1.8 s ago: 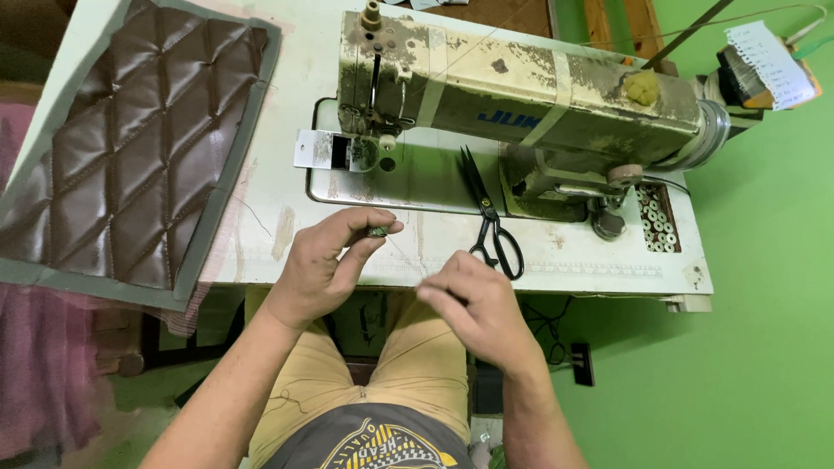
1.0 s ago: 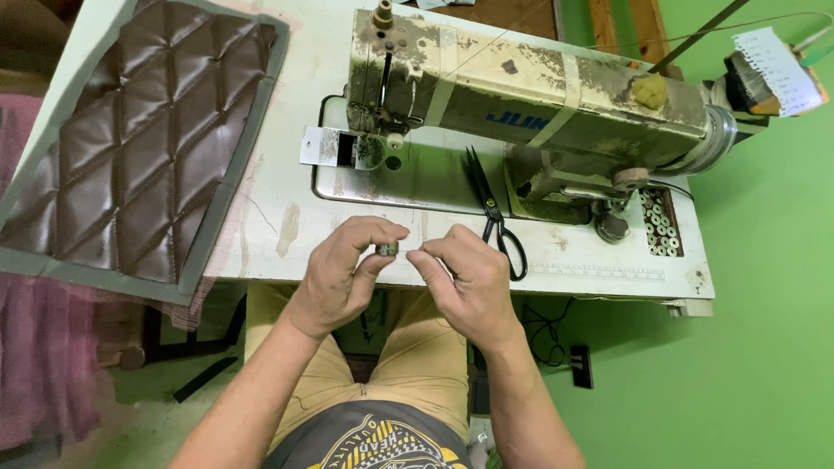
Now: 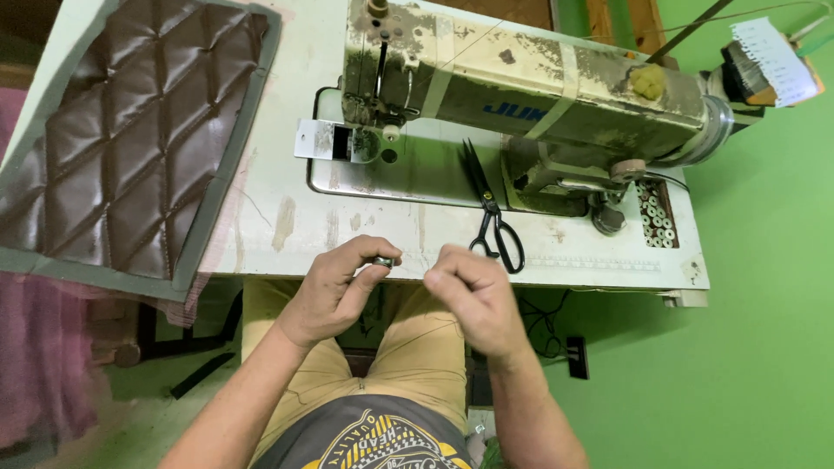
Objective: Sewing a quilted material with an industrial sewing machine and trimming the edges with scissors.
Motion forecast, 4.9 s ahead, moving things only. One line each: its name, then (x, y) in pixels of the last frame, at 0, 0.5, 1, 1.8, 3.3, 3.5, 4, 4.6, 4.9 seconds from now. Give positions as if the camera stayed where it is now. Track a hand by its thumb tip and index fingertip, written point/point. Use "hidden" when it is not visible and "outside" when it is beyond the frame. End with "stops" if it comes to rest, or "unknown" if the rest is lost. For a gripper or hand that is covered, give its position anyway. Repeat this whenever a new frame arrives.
metal bobbin case: (383, 262) hidden hidden hidden hidden (337, 208) (288, 193) (356, 227) (372, 245)
left hand: (383, 260)/(395, 248) (350, 206)/(370, 194) (363, 130)/(408, 134) (367, 144)/(405, 134) (324, 194)/(336, 177) (335, 215)/(350, 198) (291, 199)/(297, 181) (346, 226)/(360, 211) (365, 239)/(369, 224)
right hand: (427, 278)/(436, 304) (534, 291)/(518, 284) (554, 275)/(560, 266) (507, 260)/(504, 231) (475, 291)/(478, 285) (429, 318)/(447, 326) (515, 438)/(521, 418) (494, 410)/(496, 386) (376, 282)/(398, 241)

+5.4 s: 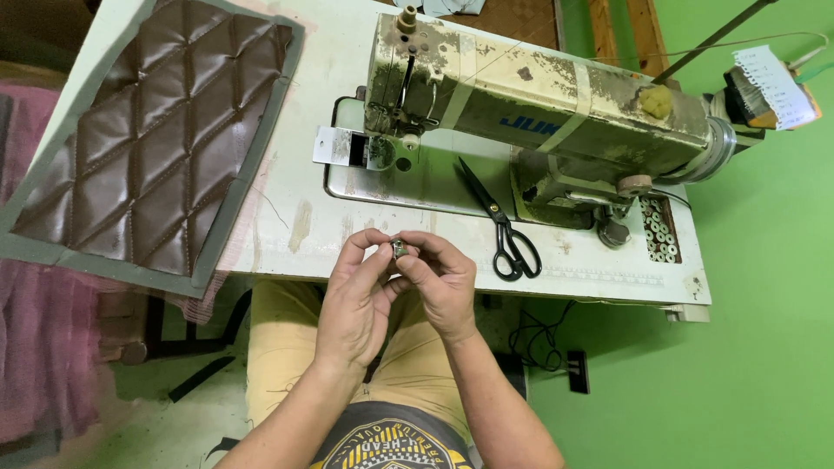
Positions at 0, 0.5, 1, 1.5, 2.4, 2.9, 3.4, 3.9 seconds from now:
metal bobbin case: (399, 249) (389, 263) (390, 274) (365, 281) hidden hidden hidden hidden
left hand: (386, 245)/(387, 236) (378, 271)/(389, 247) (379, 278)/(393, 259) (356, 273)/(361, 275) (249, 294)/(263, 304) (300, 182)/(312, 194) (317, 195)/(323, 204) (329, 241)/(335, 249)
right hand: (399, 256)/(404, 236) (394, 272)/(406, 261) (386, 286)/(401, 273) (378, 292)/(391, 255) (453, 222)/(452, 205) (443, 218)/(446, 206) stops

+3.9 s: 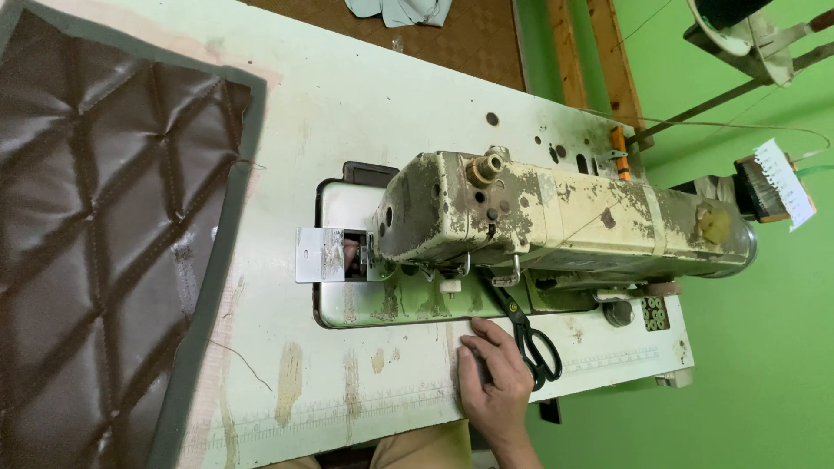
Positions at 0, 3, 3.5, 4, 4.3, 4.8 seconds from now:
right hand: (465, 350)/(465, 337) (460, 354)/(461, 343) (411, 270)/(422, 295) (408, 273)/(406, 264) (430, 294)/(434, 309) (411, 294)/(406, 278)

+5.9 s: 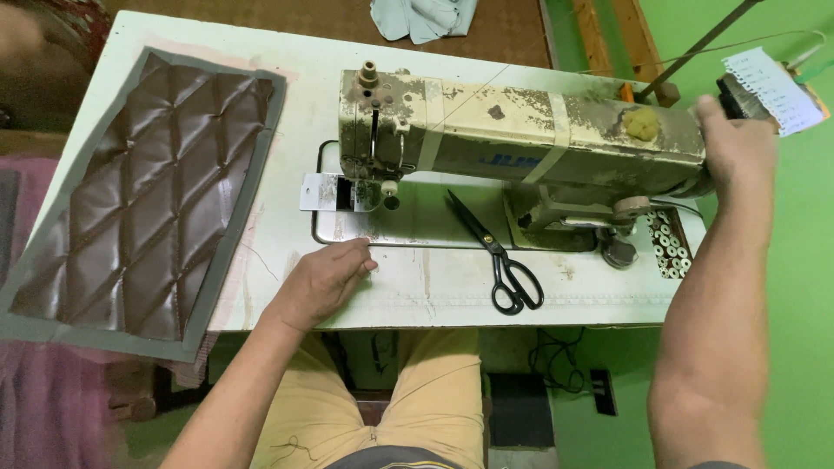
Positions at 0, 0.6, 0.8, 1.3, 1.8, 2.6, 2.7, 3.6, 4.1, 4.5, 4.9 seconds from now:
left hand: (372, 266)/(359, 273) (371, 222)/(353, 245) (379, 230)/(362, 248) (382, 241)/(359, 259) (383, 243)/(359, 261) (400, 297)/(380, 301) (400, 296)/(379, 301) (360, 225)/(348, 206) (357, 273)/(354, 283) (322, 227)/(349, 210) (335, 222)/(350, 225)
right hand: (717, 101)/(714, 134) (747, 153)/(713, 193) (705, 135)/(703, 154) (709, 146)/(714, 169) (715, 148)/(712, 168) (415, 209)/(415, 208) (368, 203)/(376, 218) (369, 236)/(373, 244) (351, 233)/(361, 223) (363, 249)/(360, 244) (363, 262)/(361, 257)

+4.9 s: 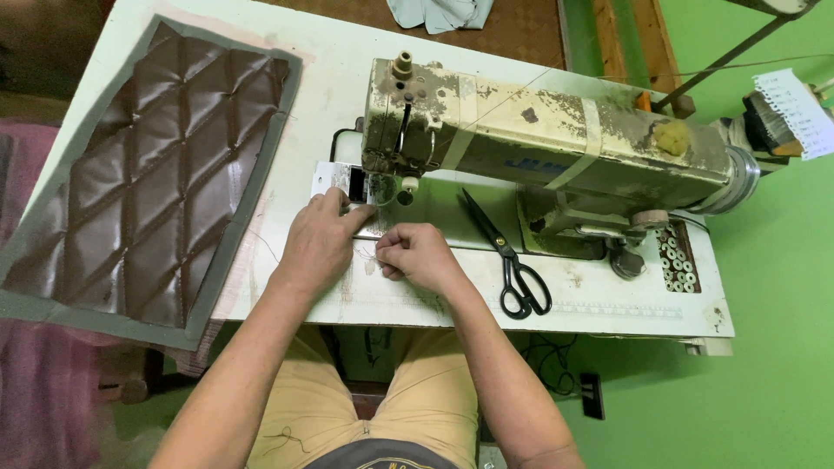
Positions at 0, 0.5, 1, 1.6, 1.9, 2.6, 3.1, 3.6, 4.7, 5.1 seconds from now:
black scissors: (506, 250) (506, 250) (506, 250) (506, 250) (506, 250) (506, 250) (510, 251) (655, 315) (681, 291) (681, 291)
brown quilted leather panel: (152, 180) (152, 180) (152, 180) (152, 180) (152, 180) (152, 180) (152, 180) (247, 212) (288, 237) (254, 301)
metal slide plate: (330, 177) (330, 177) (330, 177) (330, 177) (330, 177) (331, 182) (353, 186) stops
left hand: (353, 213)/(366, 217) (345, 210)/(368, 205) (297, 198)/(298, 184) (294, 199)/(285, 176) (301, 201)/(292, 182) (308, 203)/(310, 187) (314, 192)/(312, 175) (265, 220)/(263, 212) (262, 231)/(262, 203) (303, 250)/(275, 185)
right hand: (379, 256)/(376, 251) (420, 227)/(427, 236) (415, 195)/(429, 199) (416, 189)/(428, 200) (388, 220)/(403, 240) (450, 174)/(461, 197) (494, 242)/(503, 250) (673, 274)/(680, 271) (472, 256)/(468, 244) (364, 252)/(359, 229)

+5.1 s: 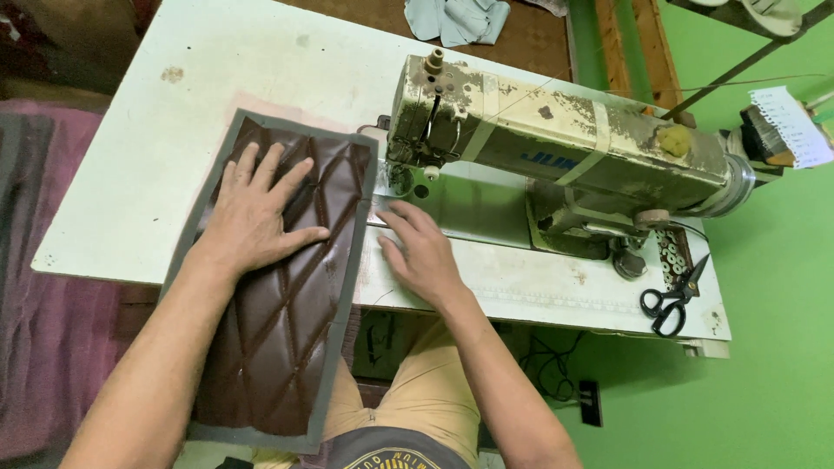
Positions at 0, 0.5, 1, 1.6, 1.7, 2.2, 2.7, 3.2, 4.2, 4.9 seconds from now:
brown quilted leather panel: (280, 274) (258, 333) (309, 296) (312, 254) (313, 255) (321, 212) (318, 206) (316, 206) (315, 190) (318, 160)
left hand: (327, 230)/(304, 168) (321, 295)/(323, 256) (378, 231)/(376, 193) (374, 206)/(377, 185) (375, 232)/(374, 204) (381, 203)/(377, 157) (380, 201)/(378, 154) (387, 241)/(373, 182) (386, 232)/(366, 167) (373, 188)/(371, 140)
right hand: (383, 236)/(379, 214) (331, 281)/(345, 244) (399, 224)/(400, 198) (410, 183)/(417, 182) (410, 181)/(416, 180) (426, 179)/(441, 192) (414, 185)/(418, 176) (413, 185)/(417, 173) (417, 169)/(434, 184) (437, 187)/(452, 198)

